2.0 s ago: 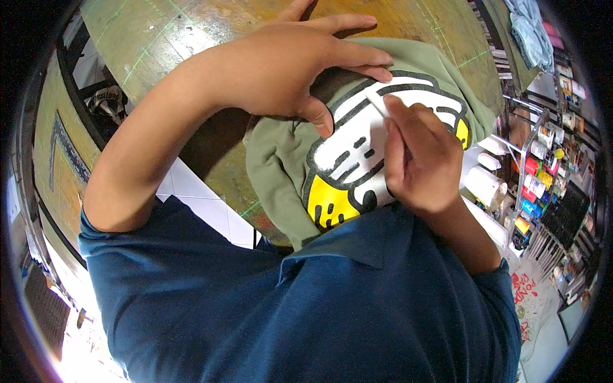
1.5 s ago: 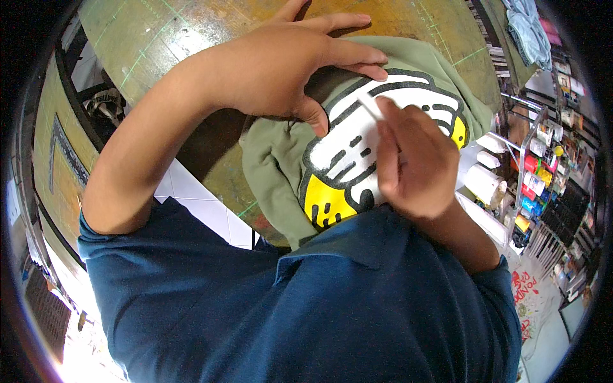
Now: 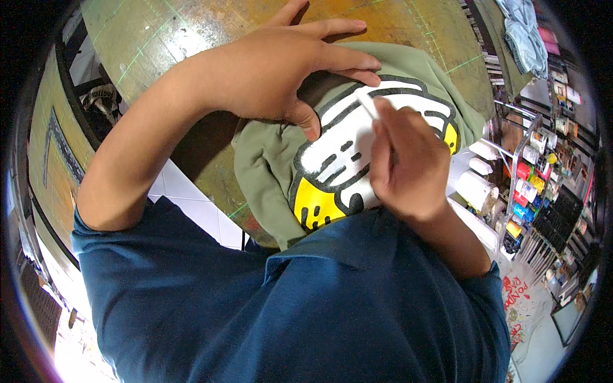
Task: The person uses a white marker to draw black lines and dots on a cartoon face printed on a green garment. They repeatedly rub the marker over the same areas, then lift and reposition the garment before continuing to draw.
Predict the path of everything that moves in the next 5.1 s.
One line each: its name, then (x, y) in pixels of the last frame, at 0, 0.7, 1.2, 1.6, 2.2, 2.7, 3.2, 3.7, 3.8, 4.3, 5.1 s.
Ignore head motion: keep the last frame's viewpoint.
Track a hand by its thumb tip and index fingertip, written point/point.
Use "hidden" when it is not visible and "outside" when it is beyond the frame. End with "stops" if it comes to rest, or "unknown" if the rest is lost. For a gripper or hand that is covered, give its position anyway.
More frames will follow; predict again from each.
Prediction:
green garment with cartoon print: (352, 151) (366, 149) (361, 150) (361, 146) (369, 144) (371, 140) (366, 140) (359, 141) (363, 141) (361, 140) (361, 149)
white marker: (371, 107) (449, 68) (412, 34) (408, 32) (402, 32) (415, 32) (411, 35) (419, 39) (416, 41) (419, 39) (390, 57)
left hand: (316, 130)/(379, 79) (311, 118)/(371, 32) (303, 166)/(308, 128) (359, 180)/(322, 124) (358, 173)/(333, 104) (353, 170)/(329, 103) (345, 177)/(320, 111) (337, 195)/(302, 132) (341, 197)/(302, 131) (336, 179)/(308, 121) (245, 198)/(215, 190)
right hand: (372, 138)/(366, 110) (445, 84)/(440, 55) (413, 44)/(395, 22) (412, 44)/(390, 17) (405, 31)/(372, 14) (415, 34)/(383, 21) (412, 36)/(378, 24) (414, 37)/(382, 20) (412, 39)/(380, 23) (414, 36)/(383, 21) (382, 51)/(357, 40)

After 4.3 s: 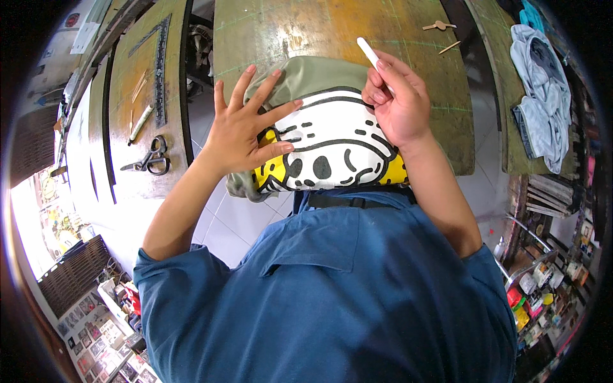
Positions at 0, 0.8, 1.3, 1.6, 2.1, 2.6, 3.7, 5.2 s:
green garment with cartoon print: (328, 133) (317, 130) (321, 131) (310, 160) (277, 269) (285, 339) outside outside
white marker: (374, 60) (351, 69) (344, 45) stops
left hand: (295, 149)/(298, 104) (234, 120)/(223, 108) (266, 111)/(231, 100) (215, 146)/(203, 132) (213, 266)/(208, 258) (259, 347)/(251, 342) outside outside/(366, 380)
right hand: (382, 63)/(363, 50) (352, 68)/(345, 61) (360, 62)/(366, 40) (382, 115)/(377, 106) (314, 249)/(307, 244) (302, 328)/(299, 327) outside outside

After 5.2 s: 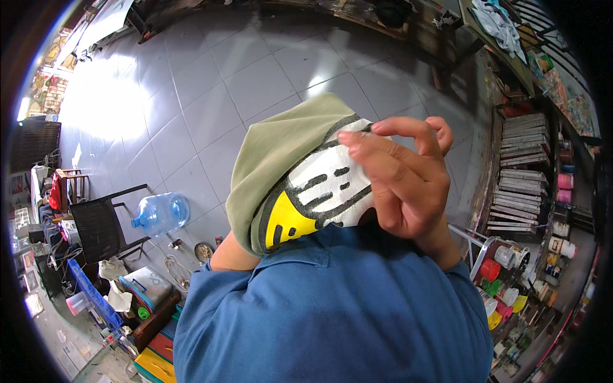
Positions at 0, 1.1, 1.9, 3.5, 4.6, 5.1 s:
green garment with cartoon print: (316, 177) (285, 37) outside outside stops
left hand: (333, 168)/(350, 139) (220, 47)/(242, 57) outside outside outside unknown
right hand: (378, 168)/(350, 148) (353, 10)/(347, 29) outside outside outside outside

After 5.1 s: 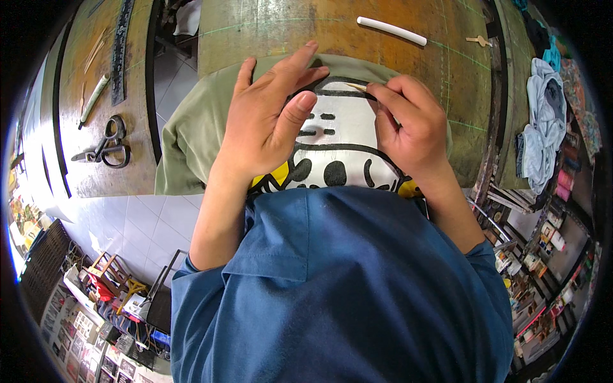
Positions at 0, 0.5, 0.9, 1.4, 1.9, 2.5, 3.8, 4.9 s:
white marker: (393, 31) (393, 31) (393, 31) (393, 31) (393, 31) (393, 31) (393, 31) (424, 81)
thin wooden stick: (360, 88) (363, 87) (353, 77) (334, 59) (307, 98) (350, 93) (447, 40) (442, 39)
right hand: (378, 103)/(372, 91) (382, 100)/(375, 89) (390, 81)/(381, 61) (358, 81)/(350, 60) (355, 98)/(339, 78) (367, 98)/(363, 88) (441, 37)/(445, 25) (418, 97)/(421, 75)

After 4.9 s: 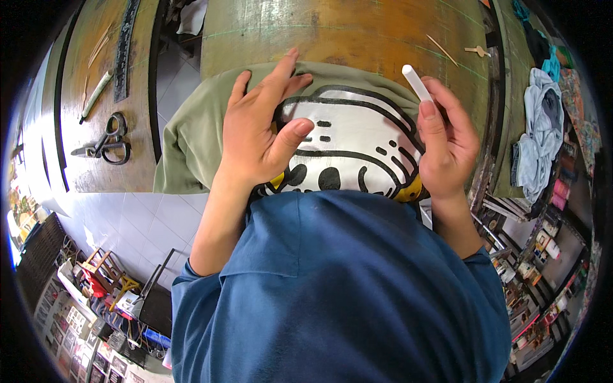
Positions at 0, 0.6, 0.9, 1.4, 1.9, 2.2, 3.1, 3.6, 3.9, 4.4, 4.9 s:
green garment with cartoon print: (324, 137) (313, 136) (309, 133) (300, 133) (300, 133) (297, 136) (313, 134) stops
white marker: (421, 91) (382, 100) (346, 95) (347, 100) (348, 100) (346, 100) (340, 104) (349, 101) (345, 102) (364, 106) (368, 108)
left hand: (319, 123)/(293, 51) (264, 118)/(272, 68) (254, 114)/(270, 68) (125, 122)/(190, 44) (234, 110)/(234, 77) (253, 118)/(244, 77) (300, 119)/(279, 65) (295, 118)/(279, 68) unknown
right hand: (415, 106)/(418, 85) (384, 109)/(385, 88) (358, 109)/(352, 90) (355, 110)/(352, 94) (356, 109)/(354, 92) (356, 107)/(353, 93) (350, 111)/(347, 99) (355, 111)/(355, 101) (354, 109)/(352, 96) (368, 107)/(367, 96) (367, 109)/(367, 98)

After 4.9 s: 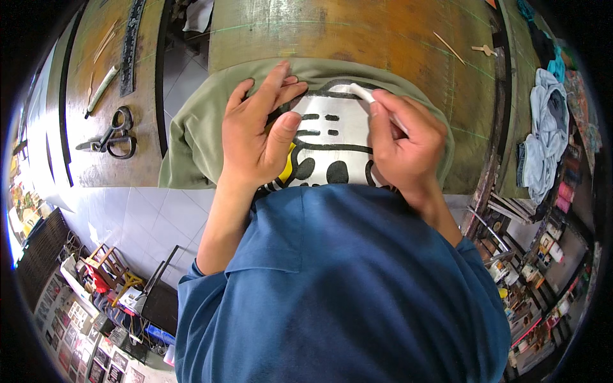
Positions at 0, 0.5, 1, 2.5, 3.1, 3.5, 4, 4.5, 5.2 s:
white marker: (375, 104) (374, 99) (406, 87) (407, 87) (408, 87) (409, 87) (408, 88) stops
right hand: (375, 106)/(374, 95) (371, 101)/(371, 87) (405, 88)/(405, 72) (407, 88)/(403, 74) (408, 89)/(403, 75) (407, 88)/(403, 75) (407, 89)/(403, 74) (404, 90)/(399, 76) (403, 89)/(398, 74)

